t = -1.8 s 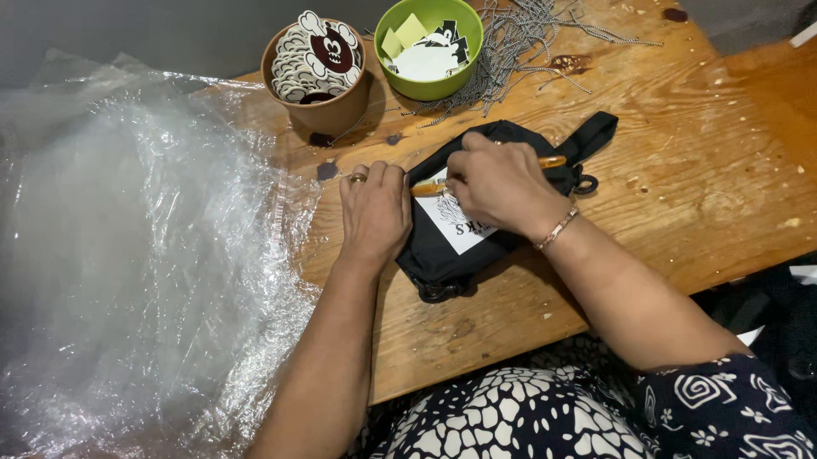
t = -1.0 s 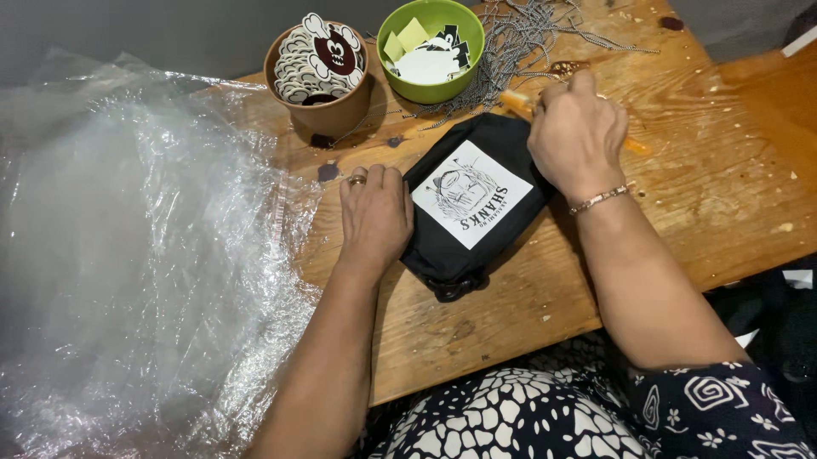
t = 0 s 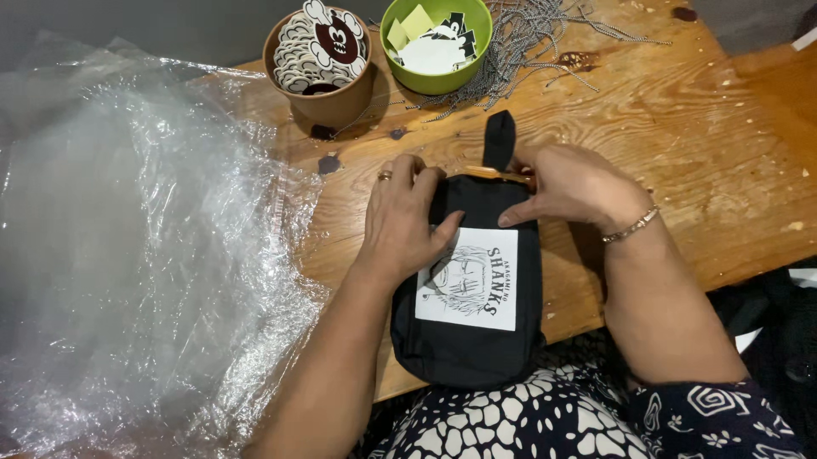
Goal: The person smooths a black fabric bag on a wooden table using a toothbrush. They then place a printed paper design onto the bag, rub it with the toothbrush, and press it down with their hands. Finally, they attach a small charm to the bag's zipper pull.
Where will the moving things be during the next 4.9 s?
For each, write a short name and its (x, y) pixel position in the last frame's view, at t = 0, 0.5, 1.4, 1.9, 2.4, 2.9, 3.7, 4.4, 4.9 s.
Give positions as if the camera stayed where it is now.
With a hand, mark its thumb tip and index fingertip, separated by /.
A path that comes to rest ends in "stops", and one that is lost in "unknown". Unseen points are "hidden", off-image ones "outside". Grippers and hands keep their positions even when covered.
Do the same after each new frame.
black zip pouch with white printed patch: (467, 278) (498, 240) (499, 185) (501, 184) (495, 196) (493, 198) (480, 201) (468, 206) (466, 204)
orange toothbrush: (523, 179) (473, 151) (527, 156) (486, 174) (487, 167) (539, 131) (479, 177) (472, 186) (475, 187)
left hand: (459, 217)/(441, 180) (427, 202)/(400, 198) (449, 215)/(425, 199) (445, 224)/(432, 188) (437, 190)/(409, 155) (417, 182)/(405, 167) (456, 185)/(422, 151) (456, 194)/(405, 160) (457, 195)/(402, 153)
right hand: (499, 222)/(510, 178) (461, 160)/(448, 145) (527, 150)/(521, 155) (482, 169)/(476, 166) (483, 164)/(478, 157) (531, 128)/(532, 123) (464, 173)/(467, 168) (460, 186)/(459, 181) (466, 186)/(463, 178)

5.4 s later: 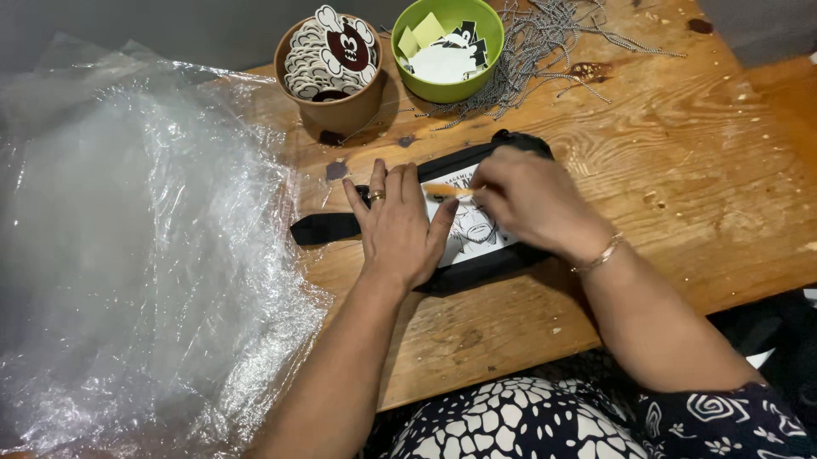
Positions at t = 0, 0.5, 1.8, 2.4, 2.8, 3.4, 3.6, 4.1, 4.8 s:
black zip pouch with white printed patch: (468, 214) (466, 214) (467, 209) (468, 207) (463, 219) (462, 219) (462, 220) (460, 220) (448, 221)
orange toothbrush: (485, 195) (506, 149) (515, 157) (476, 214) (508, 172) (483, 207) (484, 189) (488, 199) (513, 186)
left hand: (455, 200)/(412, 168) (454, 198)/(408, 165) (458, 196)/(409, 163) (461, 203)/(407, 163) (484, 248)/(418, 163) (477, 238)/(427, 158) (490, 235)/(424, 158) (492, 232)/(422, 161) (482, 260)/(415, 153)
right hand: (481, 194)/(476, 190) (501, 149)/(499, 136) (514, 166)/(497, 158) (462, 211)/(453, 207) (502, 175)/(500, 162) (464, 202)/(462, 197) (473, 180)/(468, 173) (481, 202)/(478, 191) (500, 197)/(515, 187)

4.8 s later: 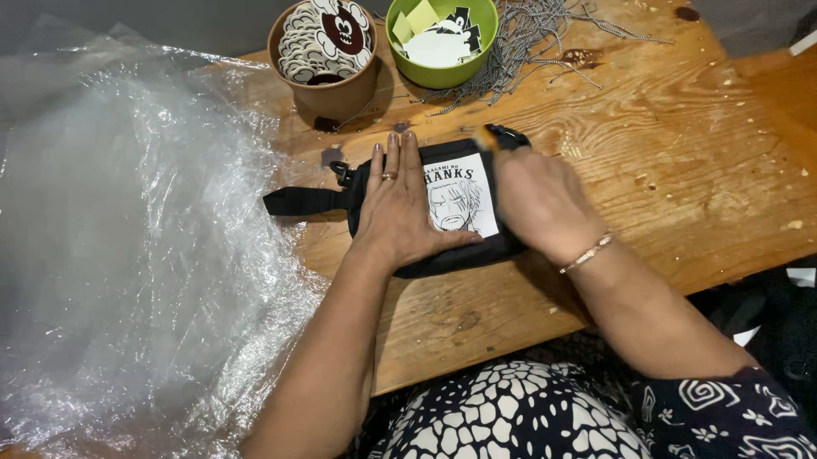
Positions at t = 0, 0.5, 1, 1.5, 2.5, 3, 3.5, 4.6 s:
orange toothbrush: (508, 171) (477, 178) (486, 180) (514, 159) (505, 159) (509, 160) (513, 159) (467, 181)
left hand: (479, 243)/(411, 137) (455, 181)/(402, 128) (450, 176)/(404, 124) (458, 179)/(412, 131) (457, 199)/(415, 145) (457, 200)/(409, 153) (457, 199)/(409, 155) (453, 189)/(409, 143)
right hand: (495, 182)/(510, 172) (489, 190)/(484, 194) (495, 198)/(489, 199) (515, 171)/(519, 178) (503, 172)/(510, 170) (508, 172)/(514, 171) (514, 171)/(519, 169) (474, 196)/(474, 194)

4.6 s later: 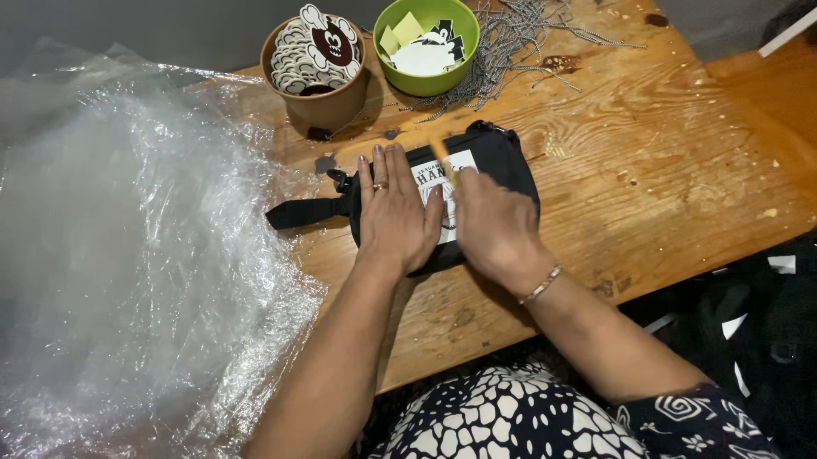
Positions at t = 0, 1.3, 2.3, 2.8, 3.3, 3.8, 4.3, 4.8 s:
orange toothbrush: (456, 182) (443, 182) (464, 186) (479, 181) (443, 203) (463, 185) (496, 172) (504, 167)
left hand: (443, 191)/(399, 149) (431, 208)/(375, 145) (435, 200)/(411, 150) (436, 200)/(405, 158) (423, 185)/(393, 150) (431, 190)/(406, 157) (431, 198)/(404, 158) (431, 198)/(399, 158)
right hand: (462, 196)/(463, 195) (444, 189)/(436, 180) (465, 194)/(457, 175) (478, 188)/(468, 175) (449, 217)/(431, 198) (469, 193)/(455, 184) (491, 183)/(482, 164) (502, 177)/(495, 154)

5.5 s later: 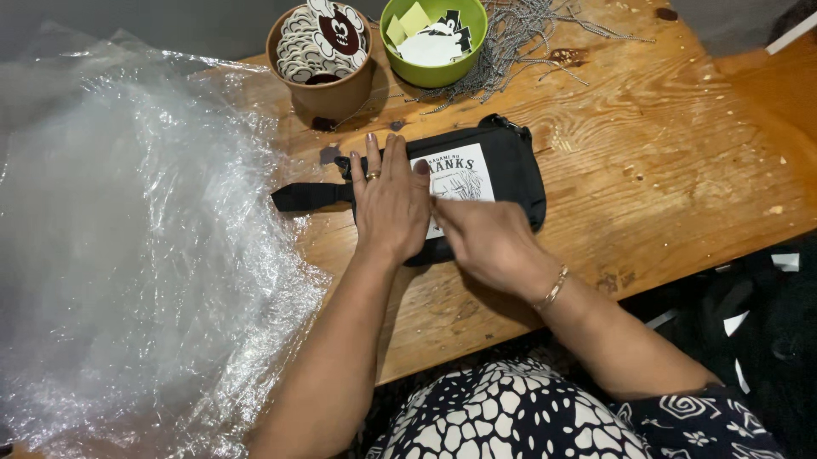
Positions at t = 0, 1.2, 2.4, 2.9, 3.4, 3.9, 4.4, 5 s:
black zip pouch with white printed patch: (448, 195) (449, 194) (458, 216) (460, 214) (452, 211) (449, 189) stops
orange toothbrush: (444, 214) (462, 182) (435, 121) stops
left hand: (425, 161)/(400, 141) (436, 187)/(404, 149) (442, 200)/(417, 159) (453, 211)/(428, 163) (448, 208)/(427, 165) (407, 174)/(412, 139) (441, 174)/(428, 148) (455, 190)/(409, 158)
right hand: (445, 221)/(432, 210) (464, 188)/(468, 193) (427, 221)/(432, 171) (414, 234)/(423, 173) (426, 238)/(443, 182) (432, 244)/(420, 203) (450, 216)/(440, 164) (457, 201)/(465, 146)

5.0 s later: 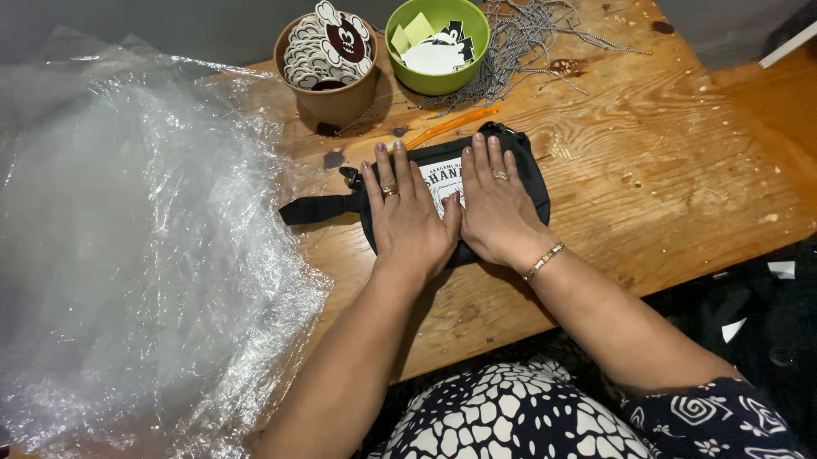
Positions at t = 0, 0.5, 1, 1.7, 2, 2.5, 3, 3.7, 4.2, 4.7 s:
left hand: (458, 196)/(412, 164) (462, 192)/(423, 166) (464, 191)/(421, 172) (468, 207)/(400, 176) (486, 196)/(431, 171) (463, 198)/(402, 173) (473, 196)/(425, 163) (465, 186)/(429, 162) (468, 191)/(429, 163) (455, 179)/(414, 155)
right hand: (459, 207)/(467, 153) (463, 214)/(445, 161) (461, 215)/(455, 159) (444, 213)/(453, 167) (452, 225)/(451, 168) (441, 213)/(453, 165) (447, 211)/(455, 165) (439, 245)/(423, 193) (452, 241)/(440, 176) (442, 242)/(423, 180)

